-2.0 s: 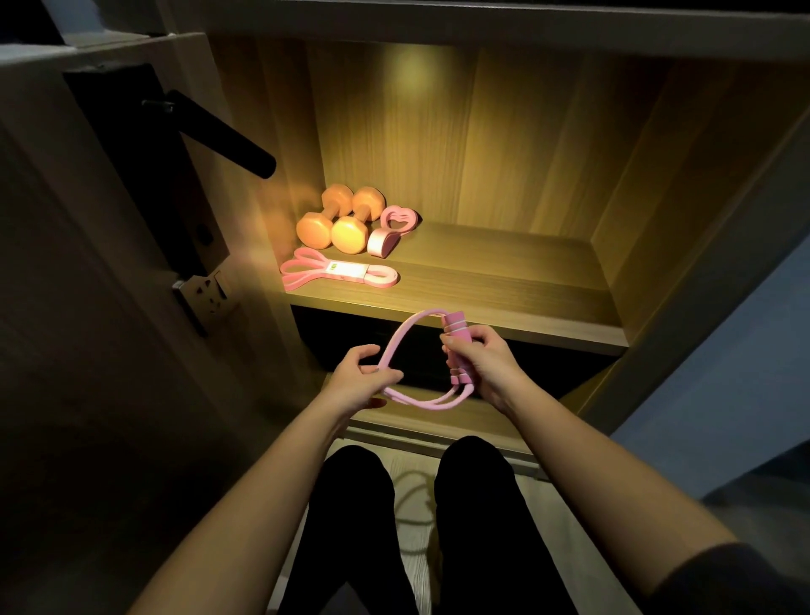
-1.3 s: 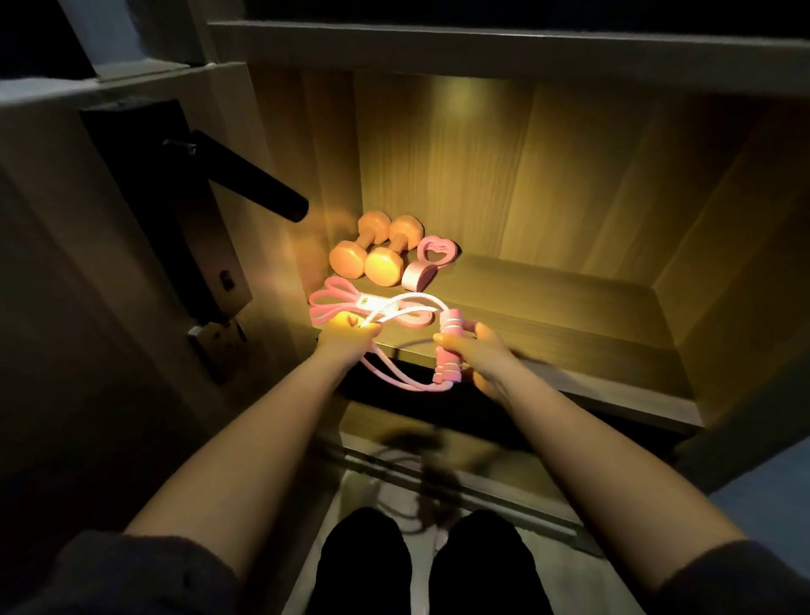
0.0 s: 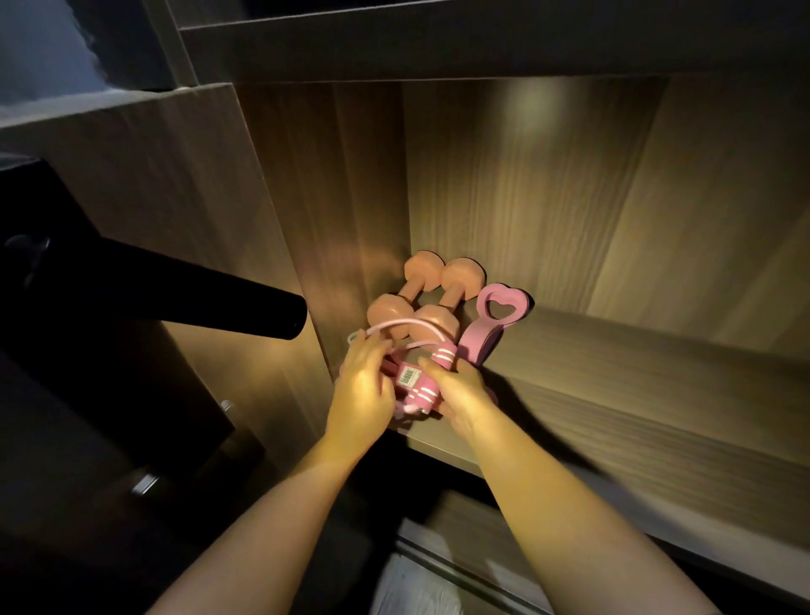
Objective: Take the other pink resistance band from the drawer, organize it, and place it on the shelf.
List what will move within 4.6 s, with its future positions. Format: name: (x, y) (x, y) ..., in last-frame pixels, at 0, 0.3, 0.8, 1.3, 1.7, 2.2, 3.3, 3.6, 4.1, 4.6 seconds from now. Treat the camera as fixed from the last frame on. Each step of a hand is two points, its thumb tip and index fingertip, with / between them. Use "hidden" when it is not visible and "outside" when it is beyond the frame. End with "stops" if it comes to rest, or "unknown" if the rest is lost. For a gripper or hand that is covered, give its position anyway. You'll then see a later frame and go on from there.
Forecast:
pink resistance band with foam handles: (408, 364) (411, 370) (420, 365) (426, 369) (417, 374) (412, 363) (405, 365) stops
left hand: (377, 373)/(391, 339) (399, 384)/(407, 368) (419, 372)/(406, 370) (411, 367)/(397, 363) (392, 389)/(388, 359) (411, 405)/(402, 404) (391, 422)/(375, 399) (421, 456)/(399, 409) (515, 476)/(480, 399) outside/(809, 455)
right hand: (414, 362)/(422, 363) (433, 369)/(445, 367) (451, 362)/(457, 368) (453, 381)/(459, 379) (455, 387)/(452, 369) (436, 403)/(439, 375) (455, 420)/(449, 384) (493, 455)/(486, 400) (563, 452)/(577, 382) outside

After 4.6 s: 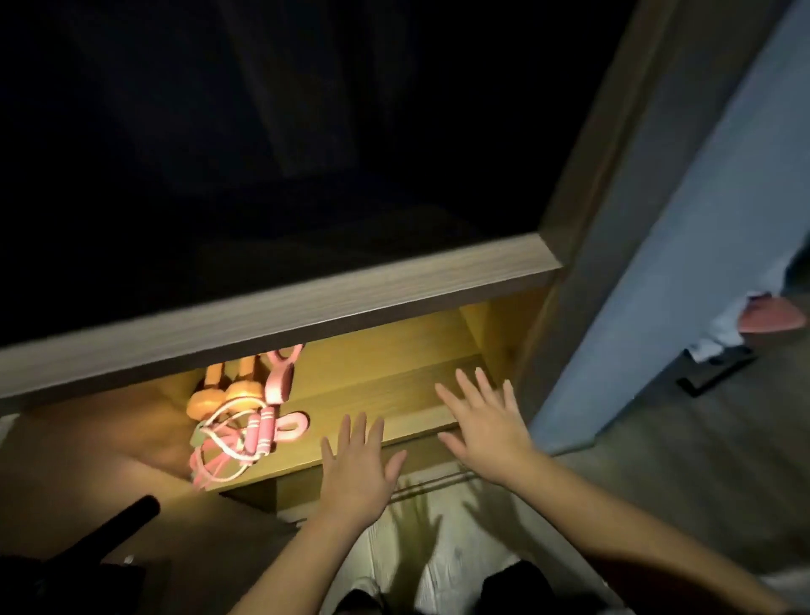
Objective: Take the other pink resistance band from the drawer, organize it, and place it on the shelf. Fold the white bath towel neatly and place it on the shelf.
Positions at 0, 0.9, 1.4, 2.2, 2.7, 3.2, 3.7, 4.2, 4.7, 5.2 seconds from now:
white bath towel with gold logo: (728, 325) (728, 325) (728, 325) (728, 325) (678, 258) (679, 272) (722, 250) (741, 234) outside outside
left hand: (403, 445)/(381, 412) (776, 398)/(757, 368) outside (786, 249)/(754, 232) (716, 252)/(690, 245) (718, 255)/(696, 258) (761, 203)/(725, 215) (769, 153)/(749, 157) outside outside
right hand: (437, 427)/(437, 377) (802, 432)/outside outside outside (775, 240)/(746, 219) (763, 229)/(737, 221) (793, 175)/(779, 179) (792, 147)/(772, 150) outside outside

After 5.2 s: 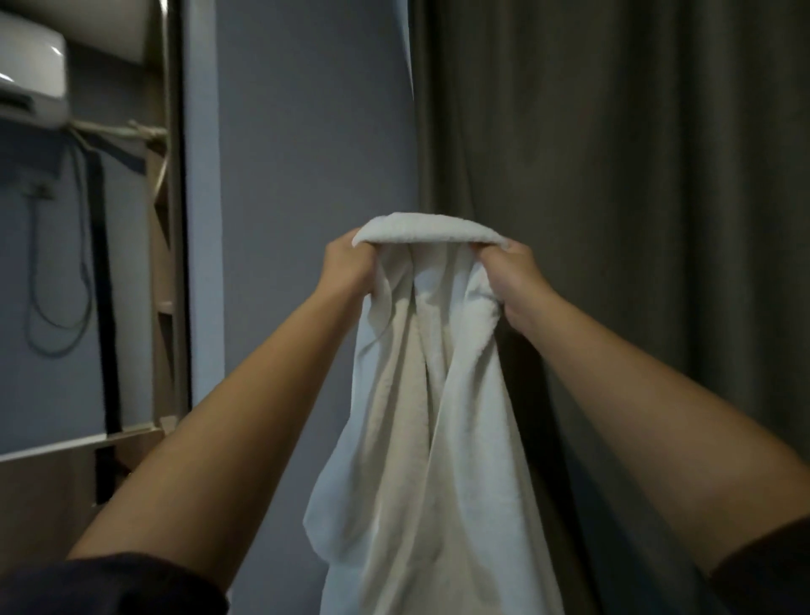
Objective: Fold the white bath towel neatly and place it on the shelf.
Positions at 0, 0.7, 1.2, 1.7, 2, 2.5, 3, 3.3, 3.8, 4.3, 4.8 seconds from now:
white bath towel with gold logo: (430, 418) (239, 424) (35, 524) (21, 567) (51, 544) (74, 504) (86, 492) (108, 485) (109, 523) (71, 561) (80, 565)
left hand: (375, 229)/(390, 219) (162, 236)/(178, 232) outside outside (14, 426)/(26, 431) (48, 421)/(61, 416) (82, 414)/(91, 407) (97, 408)/(107, 409) (107, 450)/(109, 447) (74, 486)/(87, 471) (76, 487)/(78, 482)
right hand: (473, 237)/(468, 237) (261, 246)/(253, 243) (94, 354)/(98, 354) (76, 418)/(80, 418) (89, 430)/(100, 430) (105, 436)/(103, 438) (135, 449)/(126, 452) (142, 432)/(136, 435) (135, 454)/(126, 460) (91, 473)/(84, 479) (98, 486)/(86, 500)

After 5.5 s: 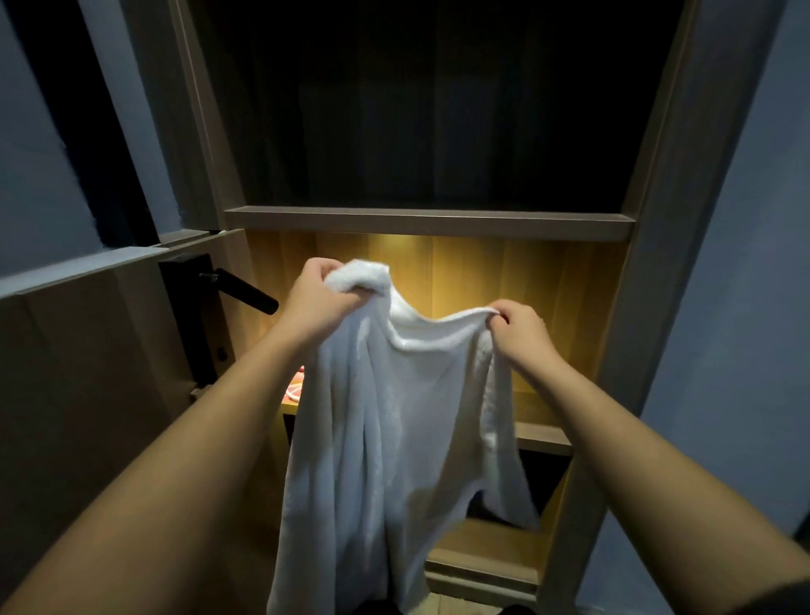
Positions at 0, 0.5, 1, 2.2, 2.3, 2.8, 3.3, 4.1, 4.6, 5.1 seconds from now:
white bath towel with gold logo: (392, 431) (432, 477) (401, 458) (405, 461) (398, 453) (407, 339) (472, 605) outside outside outside
left hand: (373, 286)/(351, 263) (447, 357)/(435, 363) (389, 332)/(389, 332) (374, 310)/(374, 314) (373, 290)/(373, 292) outside (462, 322)/(471, 330) (435, 524)/(425, 516) (380, 534)/(389, 533) (399, 534)/(400, 535)
right hand: (494, 312)/(478, 322) (448, 312)/(443, 330) (460, 390)/(467, 397) (487, 339)/(476, 335) (480, 317)/(473, 316) outside (536, 376)/(515, 372) (458, 562)/(450, 566) (450, 556)/(442, 556) (453, 538)/(447, 539)

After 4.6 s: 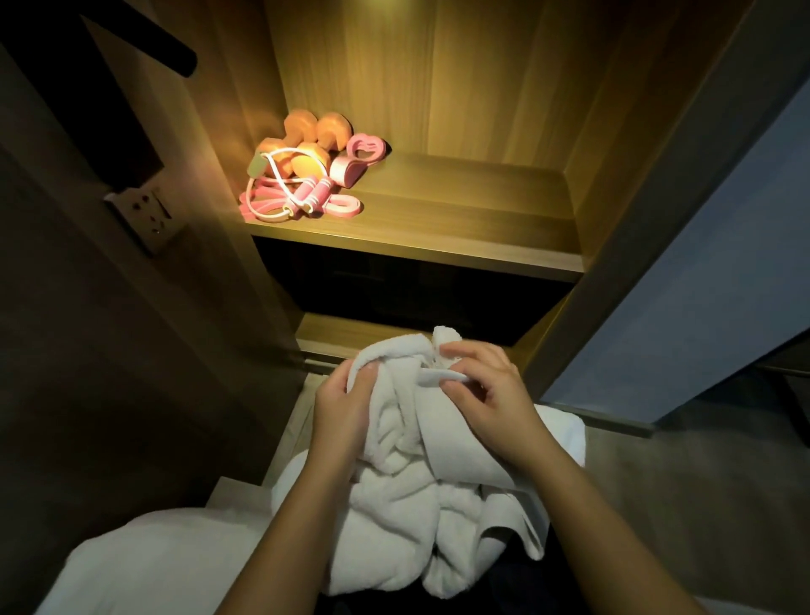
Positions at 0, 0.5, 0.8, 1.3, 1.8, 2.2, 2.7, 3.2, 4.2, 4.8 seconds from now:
white bath towel with gold logo: (418, 469) (417, 470) (422, 456) (424, 463) (417, 467) (427, 450) (435, 460) (433, 449) (432, 463) (413, 451)
left hand: (367, 359)/(377, 358) (389, 362)/(389, 362) (356, 358)/(365, 361) (394, 346)/(392, 393) (394, 394)/(404, 374) (378, 333)/(381, 343) (430, 330)/(427, 341) (394, 372)/(377, 388) (431, 357)/(449, 363) (352, 359)/(353, 362)
right hand: (445, 379)/(435, 380) (449, 364)/(442, 365) (498, 343)/(496, 344) (432, 383)/(436, 396) (444, 377)/(446, 384) (483, 350)/(486, 360) (455, 391)/(454, 401) (515, 340)/(509, 348) (457, 385)/(442, 391) (495, 358)/(492, 360)

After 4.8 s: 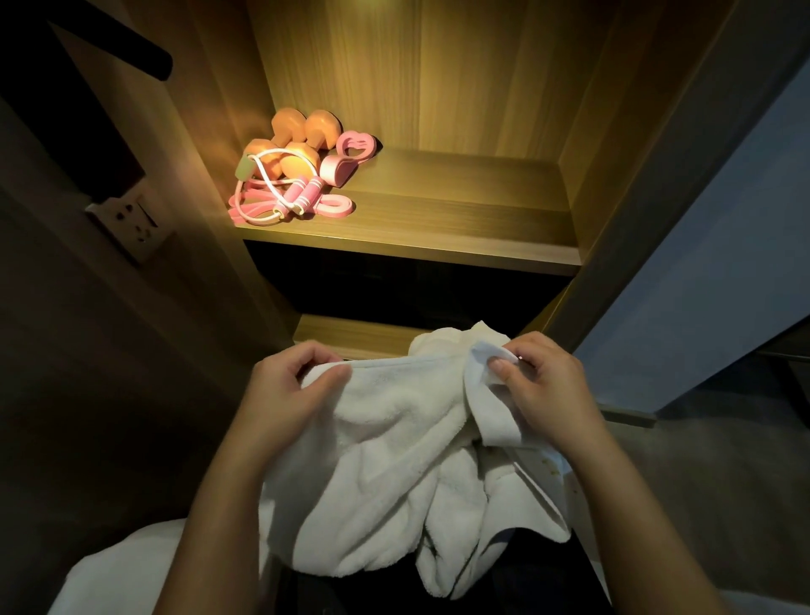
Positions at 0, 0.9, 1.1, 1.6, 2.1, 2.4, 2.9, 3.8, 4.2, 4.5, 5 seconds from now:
white bath towel with gold logo: (411, 457) (428, 460) (429, 459) (447, 478) (445, 467) (449, 468) (447, 475) (481, 385) (478, 352) (472, 317) (538, 73)
left hand: (346, 366)/(347, 368) (390, 372)/(387, 383) (372, 368)/(370, 371) (448, 366)/(454, 371) (410, 371)/(420, 372) (420, 367)/(436, 376) (434, 370)/(452, 393) (497, 243)/(468, 263) (464, 227)/(450, 250) (474, 171)/(465, 188) outside
right hand: (492, 359)/(489, 361) (498, 356)/(493, 356) (510, 355)/(506, 353) (449, 398)/(441, 405) (462, 373)/(457, 377) (461, 365)/(454, 374) (454, 366)/(463, 383) (479, 163)/(486, 175) (508, 132)/(504, 169) (510, 36)/(507, 76) outside

